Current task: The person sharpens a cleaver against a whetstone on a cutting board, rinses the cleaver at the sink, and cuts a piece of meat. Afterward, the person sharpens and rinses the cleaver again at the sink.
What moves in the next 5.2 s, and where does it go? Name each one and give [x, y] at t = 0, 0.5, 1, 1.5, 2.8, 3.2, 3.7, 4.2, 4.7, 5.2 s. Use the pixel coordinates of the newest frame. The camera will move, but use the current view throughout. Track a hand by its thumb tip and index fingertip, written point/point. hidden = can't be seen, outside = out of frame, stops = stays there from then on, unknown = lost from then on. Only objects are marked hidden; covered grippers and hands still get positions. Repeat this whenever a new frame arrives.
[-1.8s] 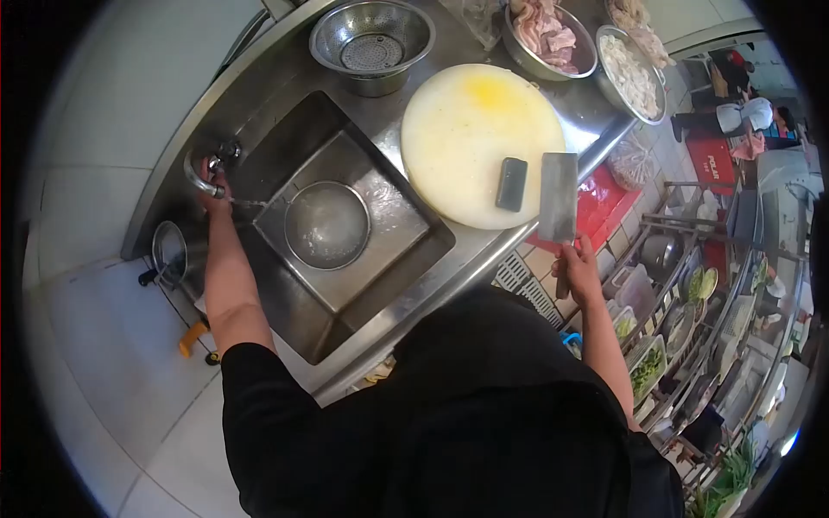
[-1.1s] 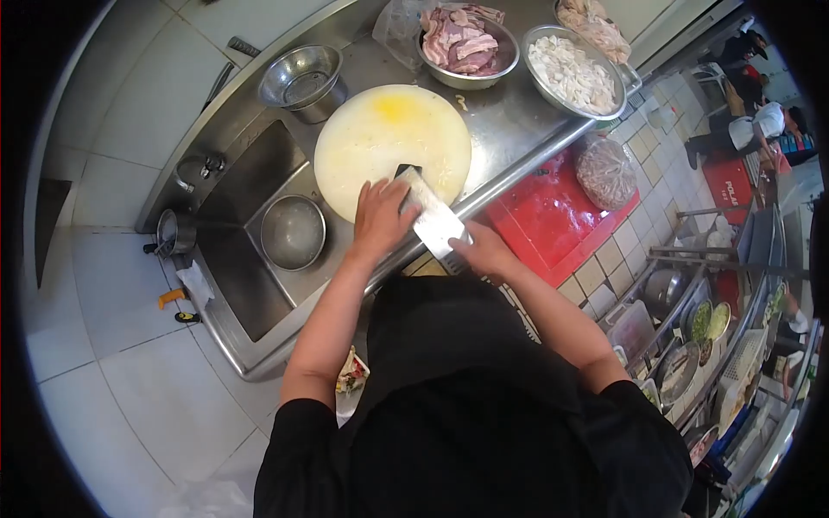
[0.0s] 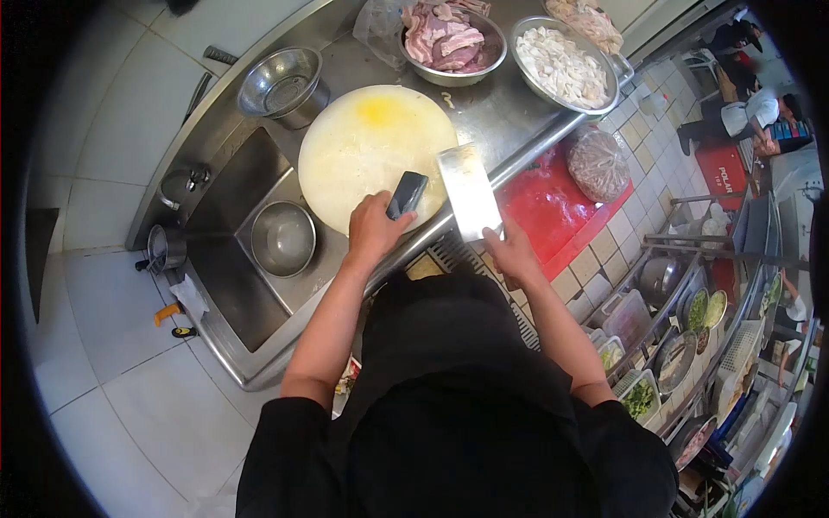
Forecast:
steel cleaver: [469, 194] [428, 194] [433, 204] [436, 221] [406, 142] [418, 176] [428, 202] [433, 223] [434, 229] [433, 218]
left hand: [411, 220]/[392, 203] [421, 203]/[405, 167] [425, 221]/[405, 178] [432, 231]/[407, 187] [416, 162]/[390, 123] [424, 197]/[394, 156] [428, 226]/[401, 181] [438, 245]/[406, 200] [442, 252]/[408, 209] [437, 245]/[408, 200]
right hand: [486, 231]/[492, 235] [445, 220]/[459, 209] [449, 234]/[462, 221] [453, 247]/[466, 234] [424, 170]/[447, 169] [442, 204]/[458, 194] [450, 230]/[465, 215] [453, 249]/[465, 229] [452, 258]/[466, 240] [454, 246]/[470, 230]

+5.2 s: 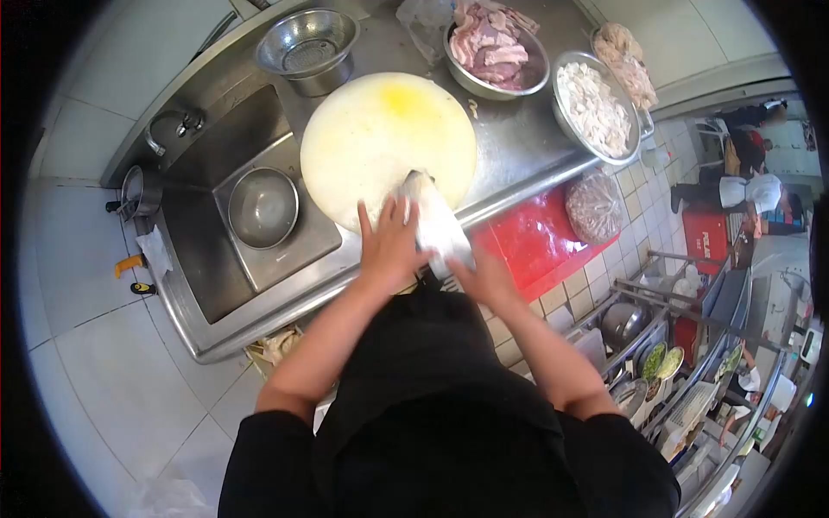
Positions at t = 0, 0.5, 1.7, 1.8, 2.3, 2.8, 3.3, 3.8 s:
steel cleaver: [435, 227] [440, 205] [442, 247] [440, 218] [437, 234] [431, 241] [434, 223] [433, 196]
left hand: [433, 256]/[413, 203] [438, 230]/[417, 179] [441, 271]/[420, 224] [438, 238]/[414, 197] [440, 262]/[411, 211] [435, 263]/[407, 212] [433, 250]/[409, 200] [437, 216]/[411, 171]
right hand: [451, 261]/[468, 247] [451, 240]/[468, 230] [455, 283]/[467, 266] [455, 251]/[470, 240] [454, 270]/[467, 258] [445, 270]/[458, 253] [447, 259]/[464, 250] [445, 231]/[463, 218]

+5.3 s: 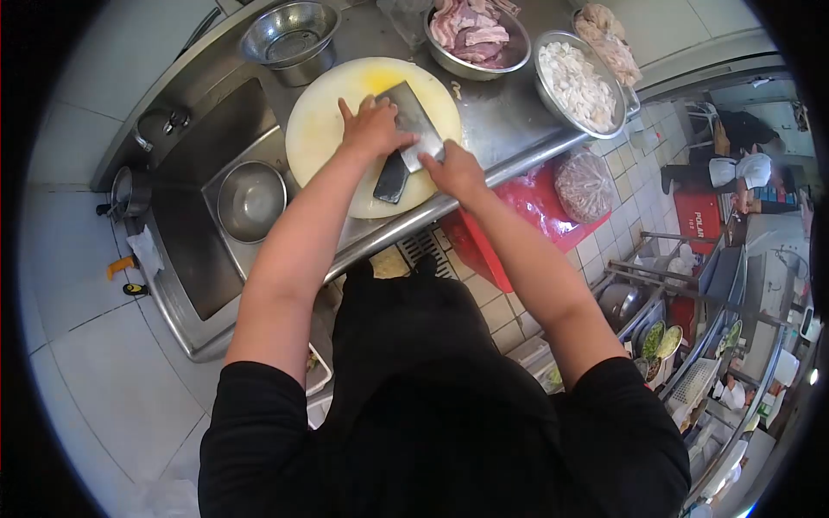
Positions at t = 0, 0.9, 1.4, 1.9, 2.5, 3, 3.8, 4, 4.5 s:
steel cleaver: [413, 128] [415, 186] [420, 198] [417, 216] [416, 191] [423, 198] [475, 163] [458, 167] [413, 218]
left hand: [415, 147]/[393, 113] [419, 207]/[393, 166] [418, 224]/[403, 177] [414, 236]/[394, 190] [420, 211]/[396, 166] [426, 220]/[401, 172] [394, 223]/[376, 177] [398, 216]/[378, 170] [404, 213]/[392, 168]
right hand: [424, 162]/[448, 161] [438, 221]/[453, 216] [437, 231]/[452, 222] [433, 248]/[448, 237] [431, 225]/[448, 215] [436, 231]/[451, 219] [481, 198]/[484, 198] [464, 203]/[470, 201] [429, 251]/[442, 243]

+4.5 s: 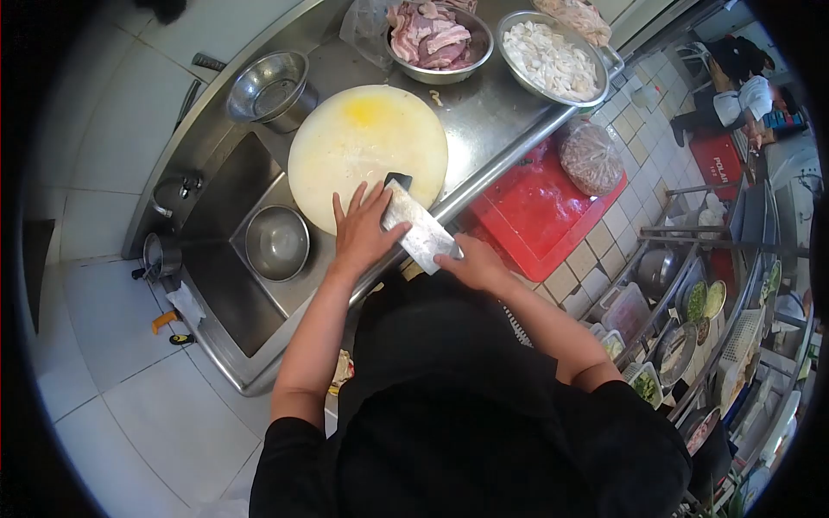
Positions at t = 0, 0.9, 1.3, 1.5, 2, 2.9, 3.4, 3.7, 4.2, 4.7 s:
steel cleaver: [418, 229] [473, 195] [453, 188] [432, 206] [333, 239] [450, 192] [424, 188] [440, 194] [400, 183] [302, 232]
dark rectangular whetstone: [395, 190] [384, 183] [256, 251] [247, 271] [225, 286] [201, 303] [199, 283] [204, 302] [202, 290] [207, 277]
left hand: [408, 226]/[389, 188] [380, 204]/[367, 186] [269, 255]/[268, 257] [256, 287]/[258, 287] [232, 303]/[235, 302] [206, 316]/[210, 313] [199, 297]/[205, 292] [205, 316]/[210, 311] [201, 306]/[206, 299] [207, 296]/[213, 290]
right hand: [439, 258]/[453, 247] [481, 230]/[487, 226] [467, 224]/[480, 218] [449, 240]/[464, 235] [368, 267]/[382, 259] [458, 225]/[474, 217] [434, 224]/[445, 213] [448, 228]/[464, 224] [416, 222]/[432, 215] [334, 255]/[348, 248]

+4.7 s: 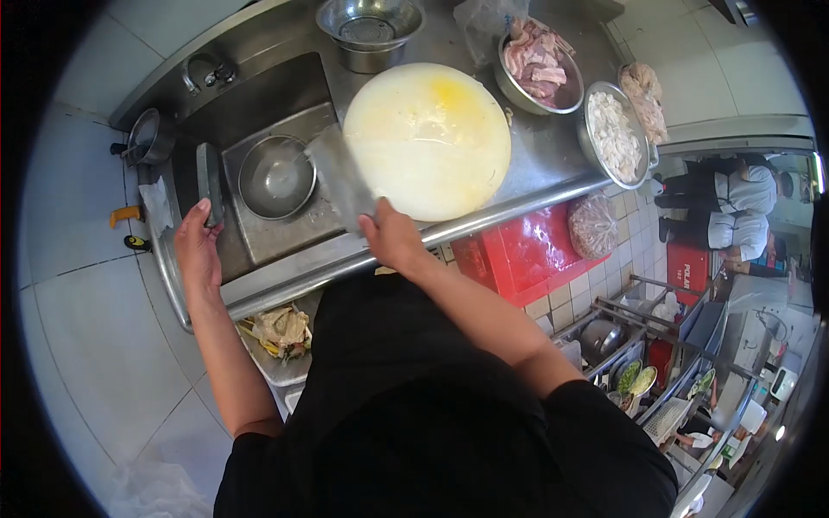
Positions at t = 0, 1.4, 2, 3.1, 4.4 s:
steel cleaver: [342, 180] [390, 165] [408, 133] [452, 186] [453, 137]
dark rectangular whetstone: [210, 184] [189, 210] [251, 204] hidden [433, 180]
left hand: [202, 206]/[207, 201] [188, 225]/[196, 223] [253, 225]/[249, 222] [451, 188]/[441, 148] [450, 146]/[441, 103]
right hand: [367, 218]/[383, 217] [451, 193]/[414, 172] [443, 168]/[444, 174] [454, 220]/[464, 216] [455, 165]/[470, 172]

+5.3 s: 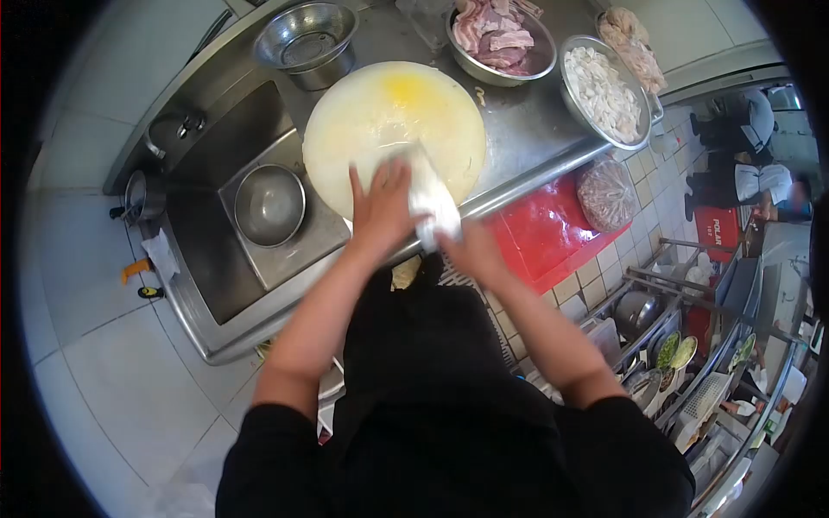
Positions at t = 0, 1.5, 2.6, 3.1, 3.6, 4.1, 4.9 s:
steel cleaver: [431, 198] [408, 133] [423, 165] [437, 212] [437, 227] [438, 207] [493, 181]
dark rectangular whetstone: [399, 179] [399, 179] [399, 179] [399, 179] [399, 179] [399, 179] [415, 185]
left hand: [428, 218]/[406, 165] [400, 146]/[388, 108] [421, 185]/[403, 137] [432, 233]/[410, 177] [434, 251]/[412, 194] [431, 238]/[412, 181] [412, 217]/[398, 175]
right hand: [439, 235]/[457, 224] [414, 182]/[420, 181] [435, 204]/[456, 200] [444, 244]/[463, 224] [444, 261]/[460, 241] [444, 247]/[461, 231] [512, 230]/[512, 215]

